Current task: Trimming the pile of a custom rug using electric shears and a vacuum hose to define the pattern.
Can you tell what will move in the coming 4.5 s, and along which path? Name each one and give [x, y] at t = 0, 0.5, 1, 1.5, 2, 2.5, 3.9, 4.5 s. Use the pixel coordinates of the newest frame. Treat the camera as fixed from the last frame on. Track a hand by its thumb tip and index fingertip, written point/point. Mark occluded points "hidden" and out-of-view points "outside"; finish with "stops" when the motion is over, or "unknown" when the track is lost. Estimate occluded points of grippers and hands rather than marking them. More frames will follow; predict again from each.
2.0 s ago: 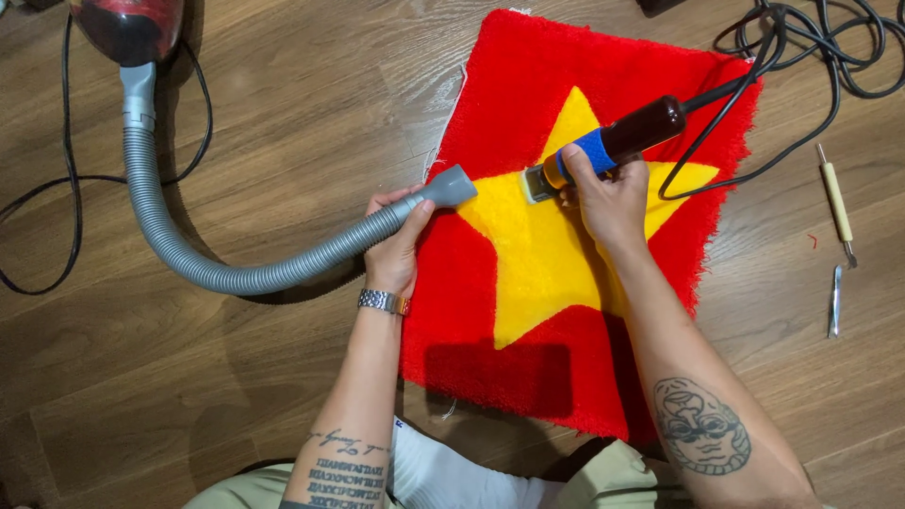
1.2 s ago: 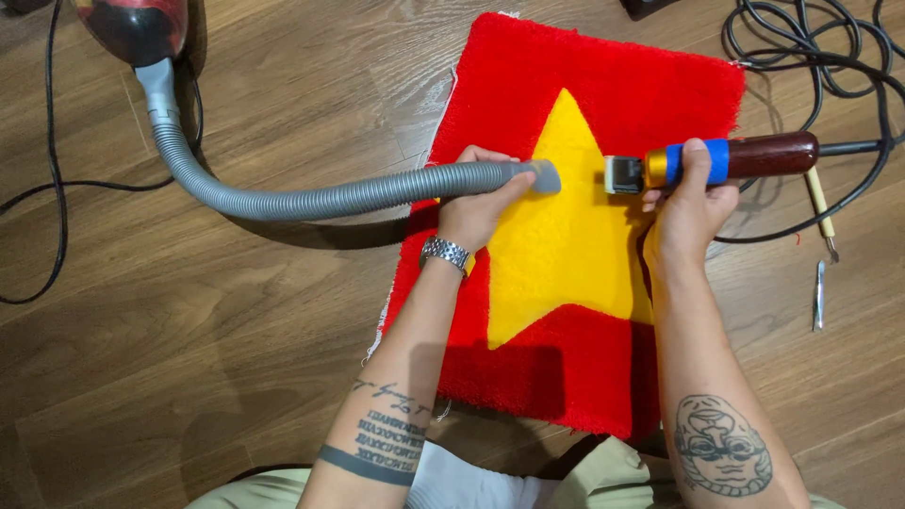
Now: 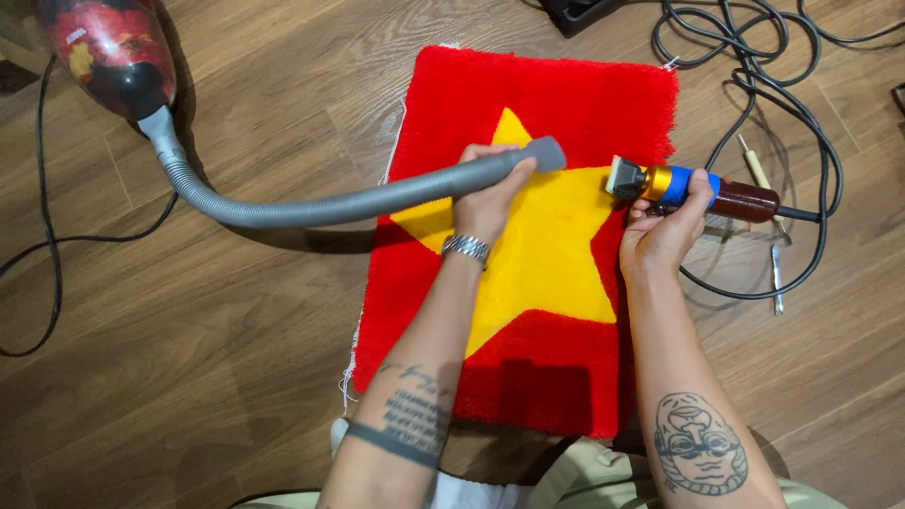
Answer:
red vacuum cleaner with gray hose: [283, 213] [260, 246] [263, 242] [262, 243] [270, 246] [265, 250] [282, 233] [225, 328]
electric shears with blue tape: [693, 189] [695, 168] [666, 162] [645, 157] [656, 161] [636, 161] [692, 206] [730, 246]
left hand: [538, 163]/[509, 152] [510, 182]/[483, 174] [517, 176]/[490, 168] [519, 174]/[491, 164] [518, 173]/[492, 168] [506, 170]/[482, 162] [527, 175]/[502, 170] [425, 289]/[404, 276]
right hand: [705, 165]/[690, 187] [674, 147]/[699, 160] [642, 149]/[666, 161] [622, 144]/[644, 159] [634, 146]/[658, 160] [612, 149]/[635, 162] [709, 186]/[703, 204] [723, 217]/[723, 231]

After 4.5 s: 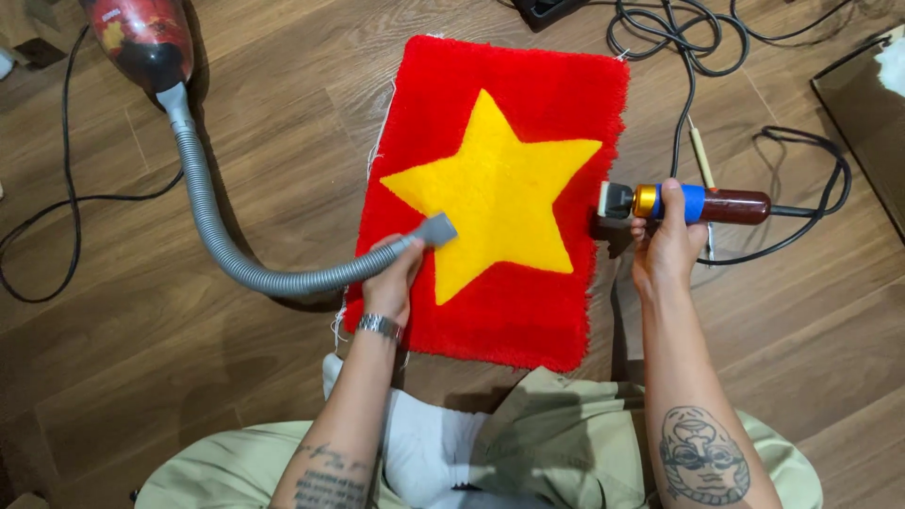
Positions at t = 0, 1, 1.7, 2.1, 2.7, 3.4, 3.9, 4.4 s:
red vacuum cleaner with gray hose: [243, 270] [203, 272] [196, 250] [203, 254] [185, 263] [196, 261] stops
electric shears with blue tape: [684, 204] [554, 263] [485, 235] [492, 236] [503, 248] [496, 235] [501, 232] [485, 230]
left hand: [421, 244]/[403, 236] [396, 238]/[382, 240] [386, 208]/[368, 214] [392, 225]/[373, 225] [371, 224]/[360, 228] [385, 235]/[365, 236] stops
right hand: [677, 177]/[680, 193] [546, 250]/[555, 260] [470, 218]/[489, 229] [474, 220]/[495, 235] [486, 233]/[511, 249] [478, 225]/[502, 238] [484, 219]/[503, 233] [468, 217]/[484, 227]

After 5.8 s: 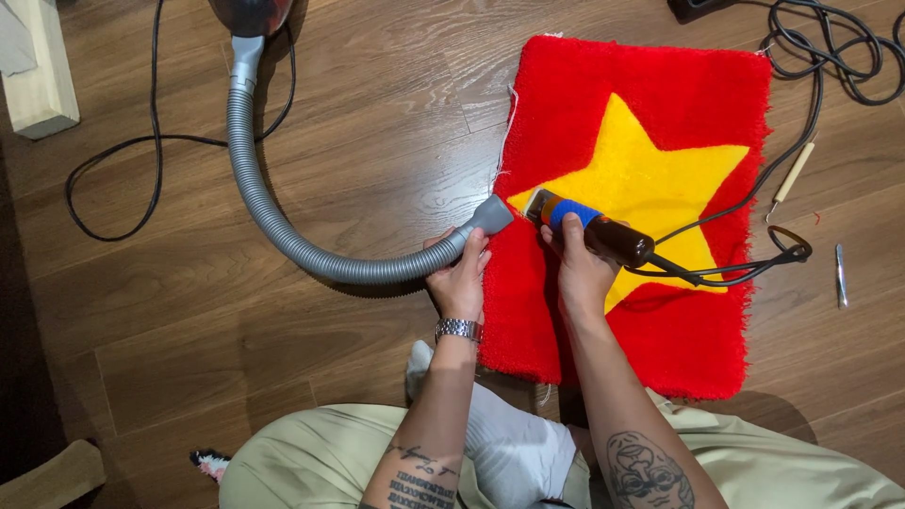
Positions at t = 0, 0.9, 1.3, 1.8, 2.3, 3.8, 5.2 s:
red vacuum cleaner with gray hose: [290, 246] [292, 249] [316, 222] [333, 219] [310, 224] [327, 260] [302, 246]
electric shears with blue tape: [588, 228] [595, 227] [677, 232] [673, 234] [690, 203] [657, 130] [646, 152]
left hand: [480, 231]/[455, 230] [480, 231]/[457, 233] [532, 237]/[507, 242] [543, 243]/[514, 252] [525, 210]/[499, 220] [527, 250]/[501, 257] [514, 215]/[490, 223]
right hand: [574, 210]/[582, 221] [586, 214]/[604, 223] [662, 214]/[682, 232] [652, 214]/[665, 229] [690, 178]/[689, 199] [630, 131]/[647, 131] [627, 141]/[642, 155]

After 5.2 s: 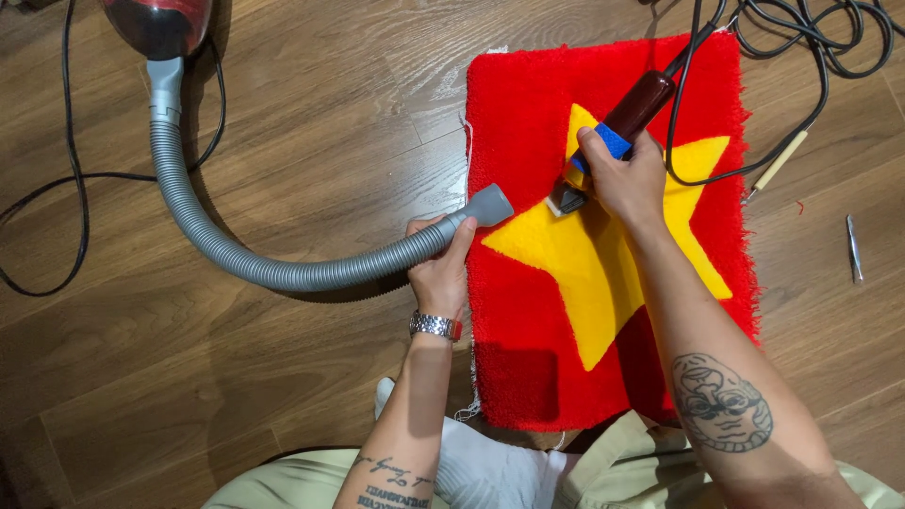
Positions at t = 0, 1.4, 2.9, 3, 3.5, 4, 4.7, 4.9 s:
electric shears with blue tape: [609, 143] [618, 147] [591, 163] [586, 164] [593, 160] [593, 157] [575, 165] [570, 165]
right hand: [589, 133]/[605, 147] [596, 134]/[612, 146] [567, 150]/[581, 164] [564, 151]/[577, 167] [565, 149]/[581, 158] [566, 149]/[583, 156] [550, 156]/[567, 164] [547, 160]/[563, 168]

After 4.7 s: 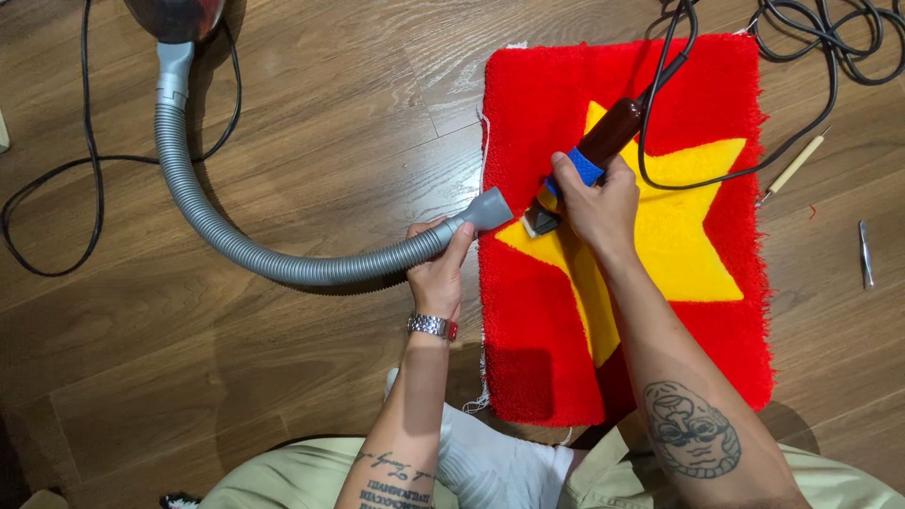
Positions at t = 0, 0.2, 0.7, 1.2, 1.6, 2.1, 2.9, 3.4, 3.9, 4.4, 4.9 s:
red vacuum cleaner with gray hose: [249, 256] [247, 255] [250, 258] [246, 262] [249, 261] [246, 260] [246, 256] [245, 256] [250, 244] [283, 207] [49, 243]
electric shears with blue tape: [583, 167] [578, 167] [583, 168] [592, 167] [573, 177] [566, 183] [559, 191] [562, 193] [692, 181] [676, 175] [663, 176]
left hand: [470, 224]/[448, 227] [467, 223]/[445, 226] [467, 224]/[446, 226] [452, 227]/[432, 227] [454, 229]/[432, 230] [451, 229]/[429, 233] [451, 226]/[431, 229] [452, 224]/[430, 225] [461, 239]/[433, 235] [511, 220]/[482, 210] [215, 170]/[190, 204]
right hand: [557, 158]/[574, 166] [554, 162]/[571, 170] [555, 162]/[573, 168] [564, 157]/[584, 164] [545, 169]/[566, 175] [539, 174]/[560, 181] [535, 185]/[552, 193] [536, 187]/[550, 194] [699, 161]/[693, 180] [687, 156]/[676, 168] [676, 157]/[665, 171]

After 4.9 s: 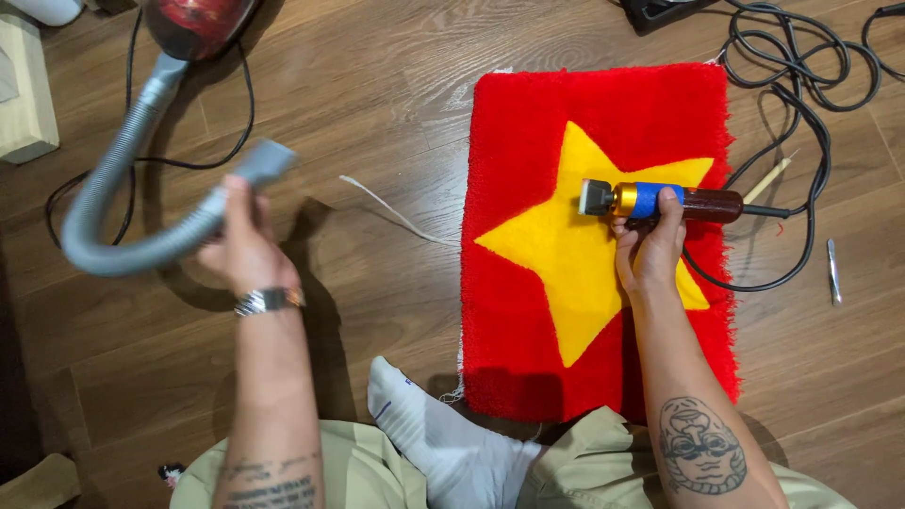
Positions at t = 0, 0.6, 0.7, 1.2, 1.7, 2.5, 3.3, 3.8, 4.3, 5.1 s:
red vacuum cleaner with gray hose: [81, 233] [313, 204] [312, 190] [304, 192] [253, 203] [224, 281] [280, 351] [265, 384] [296, 323] [164, 337]
electric shears with blue tape: [659, 201] [667, 194] [669, 196] [665, 198] [666, 198] [681, 210] outside outside outside [889, 378]
red rug with yellow star: [597, 238] [597, 238] [597, 238] [597, 238] [597, 238] [597, 238] [597, 238] [597, 238] [597, 238] [548, 233]
left hand: [234, 175]/[210, 205] [555, 177]/[523, 159] [547, 191]/[521, 174] [539, 186]/[510, 170] [479, 191]/[455, 190] [428, 268]/[403, 255] [469, 344]/[451, 320] [443, 368]/[441, 357] [482, 342]/[480, 331] [349, 311]/[351, 313]
right hand: [671, 182]/[662, 196] [671, 177]/[663, 194] [675, 176]/[666, 196] [669, 176]/[663, 197] [673, 177]/[667, 199] [698, 183]/[676, 200] outside/[903, 313] outside outside outside/[882, 358]

